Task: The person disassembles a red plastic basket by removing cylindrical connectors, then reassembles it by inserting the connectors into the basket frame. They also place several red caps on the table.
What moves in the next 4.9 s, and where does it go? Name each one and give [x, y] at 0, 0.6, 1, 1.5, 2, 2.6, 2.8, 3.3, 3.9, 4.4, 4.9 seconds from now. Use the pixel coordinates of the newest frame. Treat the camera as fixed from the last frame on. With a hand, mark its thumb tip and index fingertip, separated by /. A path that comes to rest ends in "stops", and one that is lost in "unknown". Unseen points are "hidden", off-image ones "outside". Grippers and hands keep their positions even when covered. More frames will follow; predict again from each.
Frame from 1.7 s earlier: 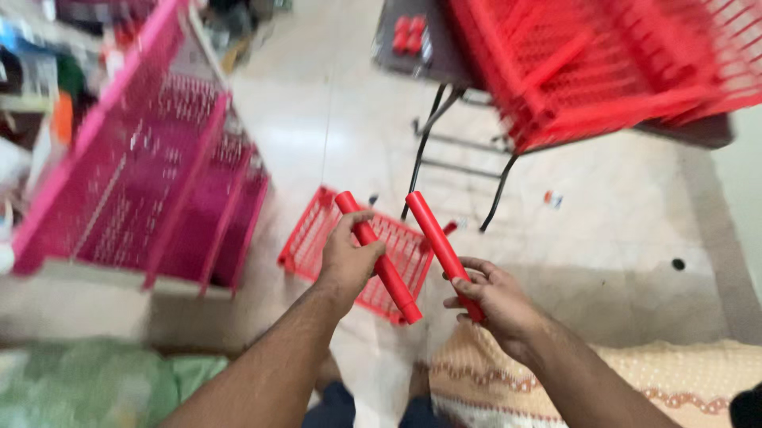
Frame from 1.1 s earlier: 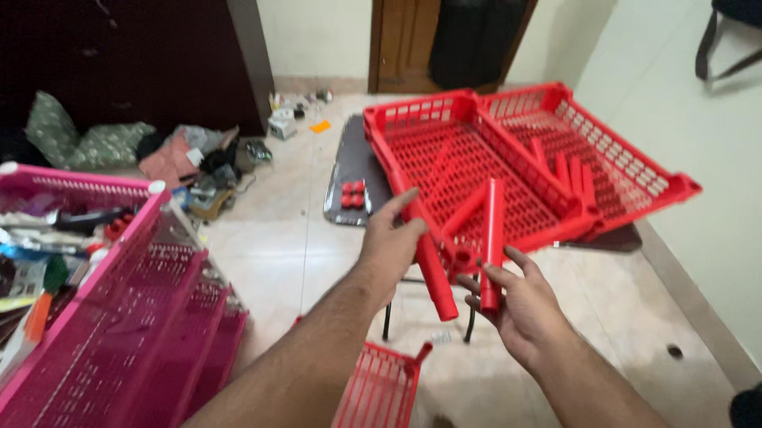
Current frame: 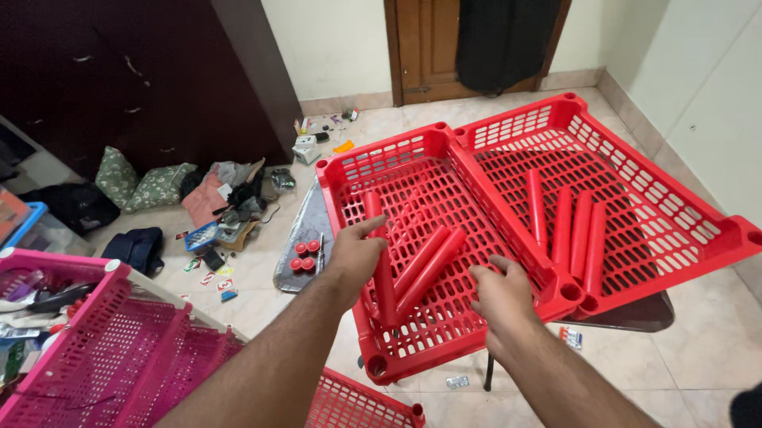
red plastic basket tray: [357, 407] [357, 407] [357, 407] [357, 407] [357, 407] [357, 407] outside outside [290, 427] outside outside
long red plastic tube: [381, 258] [389, 252] [418, 238] stops
long red plastic tube: [417, 414] [417, 414] [417, 414] [417, 414] [417, 414] [417, 414] [417, 414] [398, 412] [362, 420] [342, 424] [409, 339]
left hand: [385, 243]/[385, 218] [399, 247]/[389, 221] [360, 269]/[349, 244] [303, 373]/[300, 354] outside outside outside outside outside outside [325, 378]/[341, 377]
right hand: [472, 266]/[489, 257] [466, 286]/[462, 275] [453, 279]/[445, 274] [344, 414]/[343, 407] outside outside/[381, 400] outside/[379, 392] [379, 425]/[381, 409] [346, 408]/[351, 408] [365, 393]/[362, 410] [379, 369]/[379, 367]

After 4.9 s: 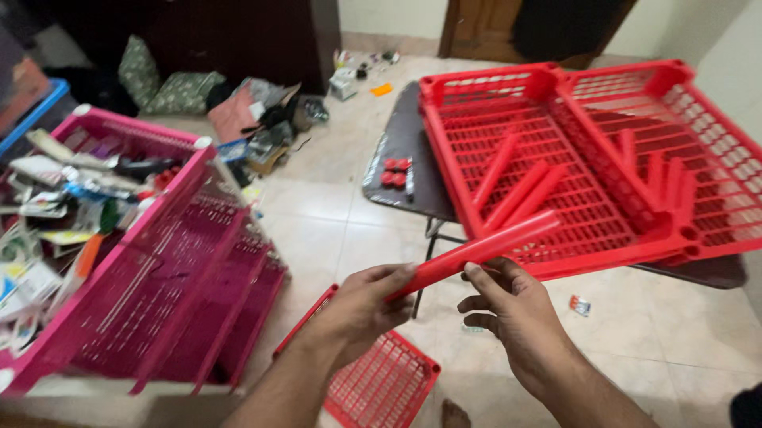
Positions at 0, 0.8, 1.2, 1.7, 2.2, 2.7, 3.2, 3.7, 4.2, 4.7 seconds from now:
red plastic basket tray: [369, 371] [369, 371] [369, 371] [369, 371] [369, 371] [369, 371] [325, 332] [334, 343] [242, 378] [232, 391]
long red plastic tube: [474, 253] [539, 206] stops
short red plastic leg: hidden hidden hidden hidden hidden hidden hidden outside outside [306, 380]
short red plastic leg: hidden hidden hidden hidden hidden hidden hidden [423, 322] [380, 312] [368, 235]
short red plastic leg: hidden hidden hidden hidden hidden hidden hidden [325, 319] [245, 352] hidden
short red plastic leg: hidden hidden hidden hidden hidden hidden hidden [266, 380] outside outside
left hand: [409, 269]/[417, 274] [531, 230]/[491, 210] [462, 250]/[441, 246] [331, 360]/[330, 358] [305, 384]/[314, 388] [323, 372]/[332, 374] [311, 363]/[317, 363] [331, 407]/[308, 384] [305, 394]/[287, 404] [225, 300]/[239, 336]
right hand: [477, 264]/[467, 265] [560, 205]/[561, 218] [521, 215]/[514, 212] [383, 356]/[381, 350] [369, 377]/[371, 384] [377, 388]/[384, 390] [379, 367]/[377, 372] [384, 350]/[386, 361] [352, 328]/[360, 346] [288, 358]/[276, 421]

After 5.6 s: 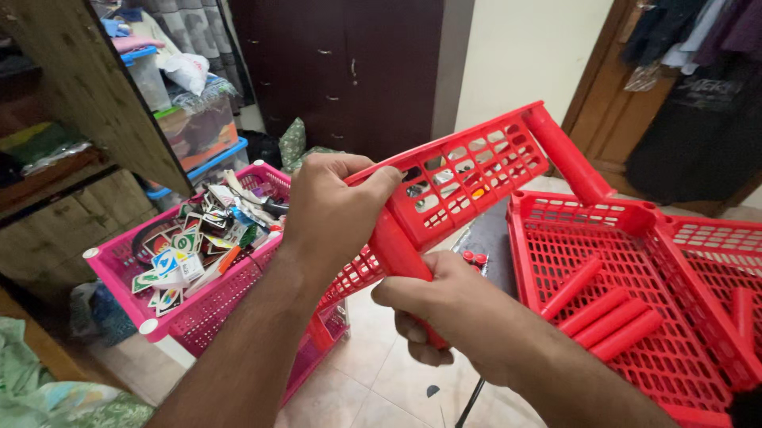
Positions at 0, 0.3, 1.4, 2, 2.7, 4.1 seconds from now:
red plastic basket tray: [411, 208] [422, 199] [367, 175] [347, 248] [541, 146] [732, 232]
short red plastic leg: [413, 285] [422, 282] [480, 329] [649, 278] outside outside
short red plastic leg: [571, 160] [585, 157] [533, 107] [541, 237] hidden outside
short red plastic leg: hidden hidden [405, 242] [415, 315] hidden hidden
short red plastic leg: [319, 333] [319, 327] [294, 304] [283, 356] [317, 179] hidden
left hand: [393, 166]/[396, 182] [409, 159]/[408, 190] [289, 124]/[297, 144] [233, 214]/[247, 223] [399, 84]/[383, 95] [623, 250]/[609, 231]
right hand: [379, 294]/[395, 296] [387, 287]/[406, 300] [451, 313]/[459, 347] [617, 261]/[600, 274] outside outside

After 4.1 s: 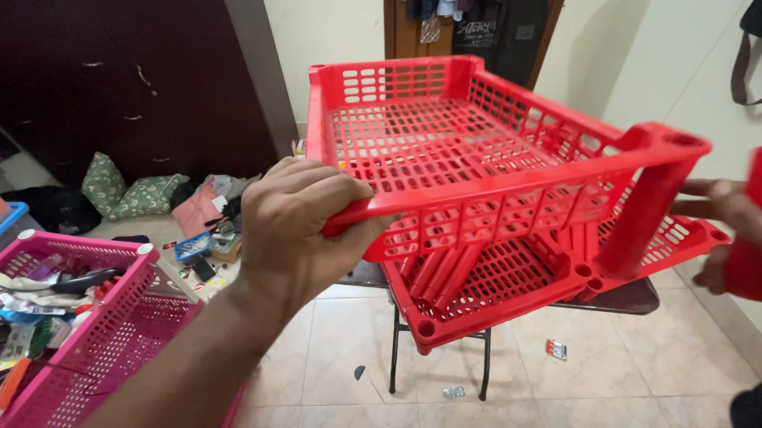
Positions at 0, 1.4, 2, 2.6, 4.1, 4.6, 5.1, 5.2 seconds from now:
red plastic basket tray: [464, 160] [490, 130] [501, 119] [537, 104] [525, 70] stops
short red plastic leg: [748, 232] [594, 211] [616, 201] [582, 194] stops
short red plastic leg: [639, 220] [606, 123] [631, 101] [661, 87] [698, 15] [673, 17] [662, 6] [663, 6]
left hand: [381, 211]/[362, 200] [429, 171]/[414, 167] [444, 147]/[426, 142] [491, 139]/[480, 134] outside/[529, 29] outside/[517, 27] outside/[518, 33] outside/[516, 30]
right hand: [702, 200]/[676, 195] [560, 232]/[556, 244] [591, 225]/[594, 222] [580, 237]/[574, 240] [641, 22]/[617, 62] [610, 43]/[603, 71] [593, 52]/[588, 77] [593, 50]/[590, 72]

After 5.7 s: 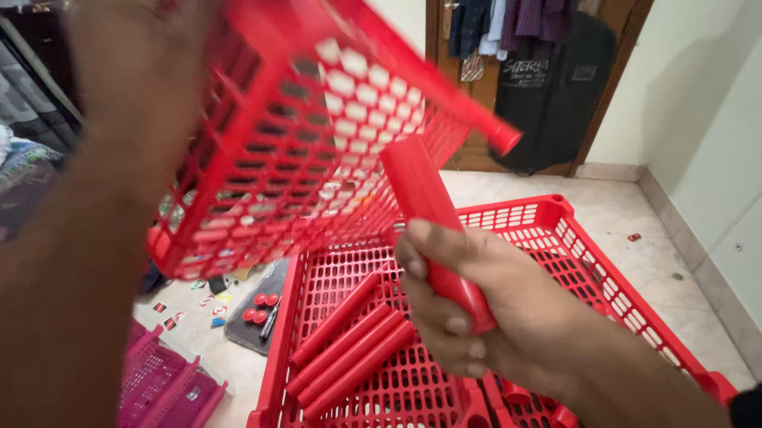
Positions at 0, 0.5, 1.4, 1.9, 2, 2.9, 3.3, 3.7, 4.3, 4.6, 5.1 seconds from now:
red plastic basket tray: [310, 149] [287, 157] [288, 189] [296, 188] [290, 189] [411, 196] [429, 229] [394, 245] [410, 240] [412, 238] [405, 238]
short red plastic leg: [437, 232] [502, 280] [517, 371] stops
short red plastic leg: [482, 122] [450, 118] [463, 142] [520, 155] [524, 150] [598, 141] [546, 209] [558, 239] [543, 239] [530, 234] [525, 235]
short red plastic leg: [360, 231] [367, 226] [364, 227] [391, 236] [394, 237] [556, 187] [548, 193] [535, 201] [545, 215] [546, 212] [533, 187]
left hand: [285, 11]/[242, 72] [168, 29]/[174, 100] [151, 151]/[167, 170] [83, 137]/[149, 155] [66, 127]/[135, 145] [214, 111]/[220, 113] [512, 136]/[472, 137] [528, 142]/[480, 195] [502, 138]/[472, 190] [494, 135]/[470, 184] [486, 138]/[459, 195]
right hand: [430, 216]/[429, 270] [495, 269]/[496, 297] [512, 303]/[512, 301] [569, 180]/[546, 201] [582, 166]/[544, 197] [630, 150]/[589, 170] [557, 224]/[529, 243] [535, 251]/[507, 268] [478, 270]/[502, 287] [471, 270]/[486, 284] [477, 266]/[494, 270]

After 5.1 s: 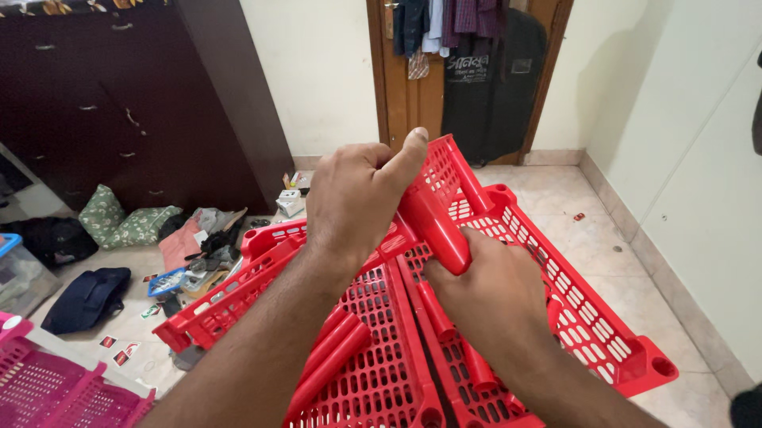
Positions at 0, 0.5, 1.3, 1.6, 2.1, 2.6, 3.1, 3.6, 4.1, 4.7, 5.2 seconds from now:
red plastic basket tray: [351, 244] [327, 182] [313, 193] [346, 181] [353, 160] [302, 211] [304, 199] [337, 193] [327, 200] [293, 99] [273, 153]
short red plastic leg: [441, 235] [469, 320] [443, 358] stops
short red plastic leg: [469, 181] [453, 152] [450, 165] [508, 202] [526, 163] [403, 214] [358, 245] [343, 248] [356, 236] [435, 313] [474, 328]
left hand: [418, 137]/[402, 194] [291, 61]/[292, 136] [233, 76]/[237, 163] [214, 53]/[220, 160] [193, 91]/[210, 150] [393, 146]/[335, 171] [326, 125]/[303, 171] [295, 151]/[293, 191] [308, 135]/[304, 182] outside/[128, 78] [124, 66]/[139, 151]
right hand: [427, 263]/[445, 265] [450, 326]/[474, 354] [480, 312]/[482, 311] [562, 191]/[506, 221] [515, 158]/[517, 199] [384, 231]/[386, 252] [339, 250]/[350, 279] [326, 284]/[338, 300] [344, 272]/[356, 282] [406, 328]/[427, 344] [474, 344]/[488, 331]

